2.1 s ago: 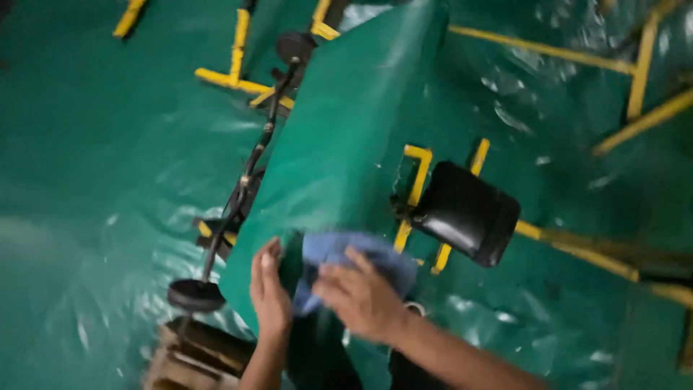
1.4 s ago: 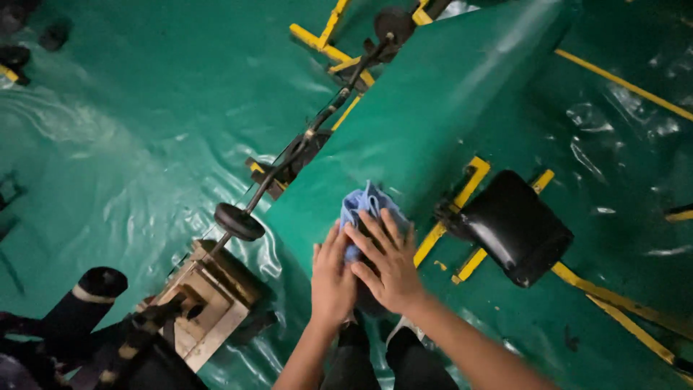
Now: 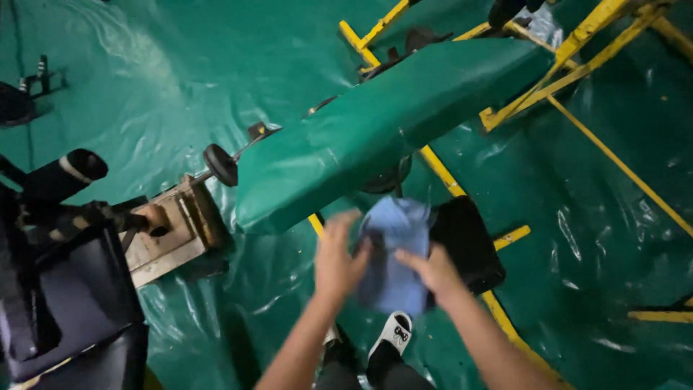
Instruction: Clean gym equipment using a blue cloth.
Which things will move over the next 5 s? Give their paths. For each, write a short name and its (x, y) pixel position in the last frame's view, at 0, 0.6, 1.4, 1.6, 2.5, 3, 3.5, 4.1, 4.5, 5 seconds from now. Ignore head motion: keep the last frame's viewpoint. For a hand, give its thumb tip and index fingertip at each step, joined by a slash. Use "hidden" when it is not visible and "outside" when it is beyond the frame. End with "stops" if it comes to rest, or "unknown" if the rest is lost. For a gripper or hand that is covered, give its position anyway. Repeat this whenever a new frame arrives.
blue cloth: (394, 253) (327, 149) (342, 134) (382, 94) (130, 300) (90, 326) outside outside (19, 311) (120, 221)
left hand: (367, 248)/(357, 214) (316, 206)/(307, 175) (296, 212)/(272, 169) (280, 223)/(253, 184) (104, 317)/(128, 303) (72, 344)/(75, 324) (58, 330)/(24, 339) (40, 335)/(7, 349) (13, 344)/(9, 346) outside
right hand: (400, 256)/(398, 247) (331, 176)/(327, 148) (363, 157)/(344, 129) (376, 124)/(385, 105) (120, 297)/(131, 288) (87, 323)/(95, 310) (3, 304)/outside outside (28, 312)/outside (115, 242)/(107, 233)

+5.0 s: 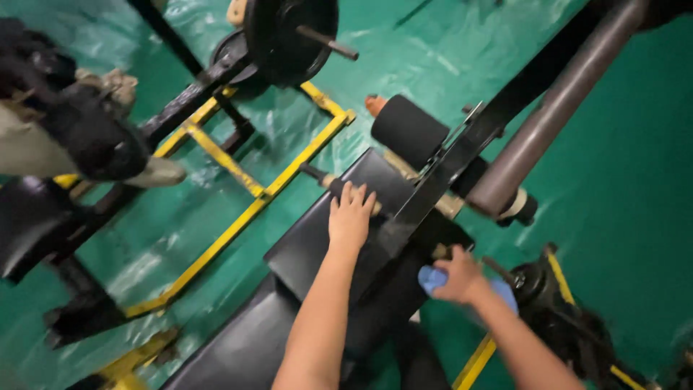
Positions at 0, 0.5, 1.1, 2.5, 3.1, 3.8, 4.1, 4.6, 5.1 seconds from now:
blue cloth: (463, 288) (473, 288) (459, 287) (370, 256) (408, 195) (425, 170) (417, 183) (615, 126) (613, 8)
left hand: (367, 207)/(373, 189) (372, 200)/(376, 190) (363, 289)/(358, 239) (342, 307)/(316, 276) (387, 234)/(367, 213) (397, 233)/(372, 208) (398, 239)/(372, 206) (468, 149)/(469, 126) (468, 128)/(463, 135)
right hand: (437, 292)/(436, 265) (435, 286)/(436, 263) (425, 288)/(429, 264) (356, 265)/(345, 240) (391, 222)/(388, 192) (426, 192)/(418, 167) (409, 200)/(403, 180) (593, 174)/(651, 111) (593, 57)/outside

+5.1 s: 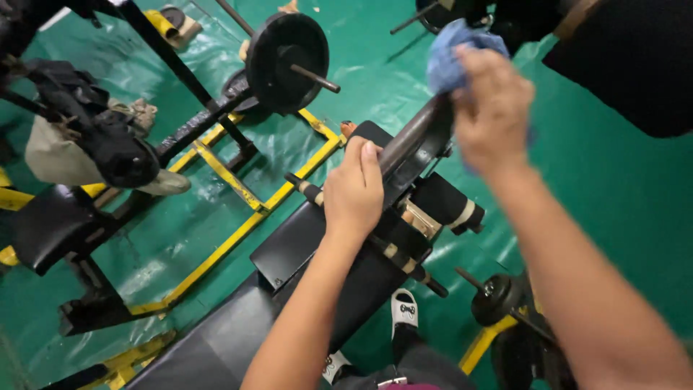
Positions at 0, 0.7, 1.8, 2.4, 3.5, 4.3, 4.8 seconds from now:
blue cloth: (463, 65) (453, 68) (416, 229) (453, 134) (505, 154) (517, 101) (509, 107)
left hand: (372, 146)/(377, 152) (370, 150)/(377, 156) (388, 235)/(383, 215) (358, 139)/(353, 135) (415, 132)/(397, 109) (463, 90)/(464, 49) (454, 99)/(458, 70)
right hand: (462, 97)/(462, 57) (450, 95)/(451, 56) (455, 201)/(463, 182) (413, 196)/(484, 102) (528, 143)/(545, 125) (505, 111)/(537, 82) (510, 120)/(524, 75)

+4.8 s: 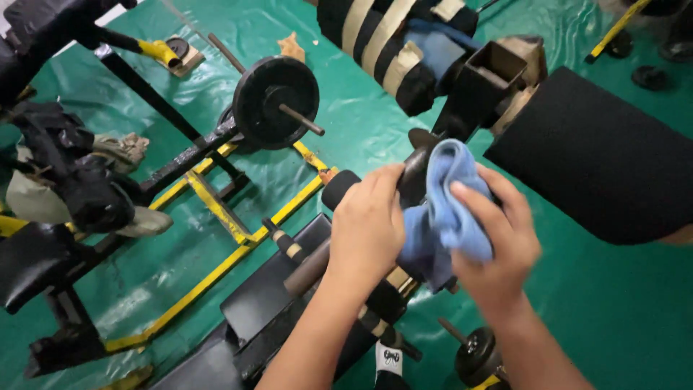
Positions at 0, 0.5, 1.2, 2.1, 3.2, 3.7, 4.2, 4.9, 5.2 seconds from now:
blue cloth: (446, 211) (418, 290) (378, 275) (394, 228) (323, 320) (336, 389) (374, 317) (357, 316) (413, 367)
left hand: (394, 195)/(398, 167) (403, 198)/(406, 171) (315, 307)/(313, 295) (344, 306)/(330, 277) outside/(243, 372) outside/(273, 387) (354, 358)/(340, 314) (350, 354)/(342, 318) (350, 355)/(341, 309)
right hand: (450, 220)/(458, 185) (422, 268)/(423, 240) (385, 273)/(372, 248) (388, 230)/(385, 210) (331, 325)/(315, 309) (350, 388)/(333, 359) (385, 345)/(363, 321) (367, 328)/(347, 304) (423, 381)/(404, 348)

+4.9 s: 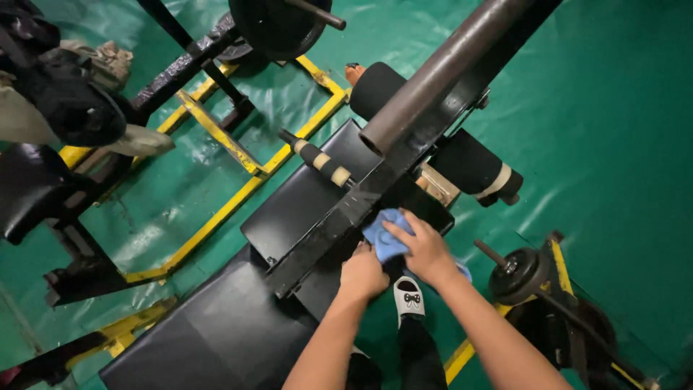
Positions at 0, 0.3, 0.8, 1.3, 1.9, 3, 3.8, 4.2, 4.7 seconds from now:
blue cloth: (395, 235) (458, 287) (481, 328) (462, 290) (494, 298) (307, 291) (300, 173) (303, 152) (294, 168)
left hand: (386, 277)/(374, 240) (387, 277)/(374, 231) (454, 261)/(446, 257) (444, 256)/(442, 262) (450, 258)/(446, 260) (277, 272)/(273, 259) (297, 250)/(277, 212) (296, 245)/(277, 213) (303, 225)/(278, 181)
right hand: (407, 248)/(384, 222) (469, 300)/(448, 268) (494, 301)/(497, 294) (475, 261)/(473, 265) (490, 261)/(473, 267) (269, 275)/(265, 252) (271, 165)/(259, 157) (287, 169)/(272, 161) (282, 173)/(265, 159)

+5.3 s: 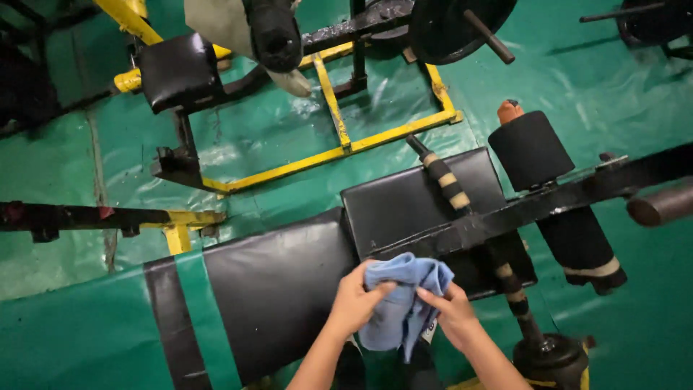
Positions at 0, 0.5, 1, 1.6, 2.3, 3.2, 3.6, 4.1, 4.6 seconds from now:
blue cloth: (401, 301) (368, 348) (292, 351) (232, 341) (279, 298) outside outside (39, 323) outside
left hand: (392, 286)/(387, 269) (343, 314)/(350, 312) (257, 356)/(253, 339) (202, 369)/(179, 344) (216, 357)/(188, 335) outside outside outside outside
right hand: (421, 293)/(420, 279) (381, 337)/(369, 318) (313, 330)/(316, 283) (228, 378)/(208, 343) (259, 311)/(271, 278) outside outside (24, 332)/(13, 296) outside

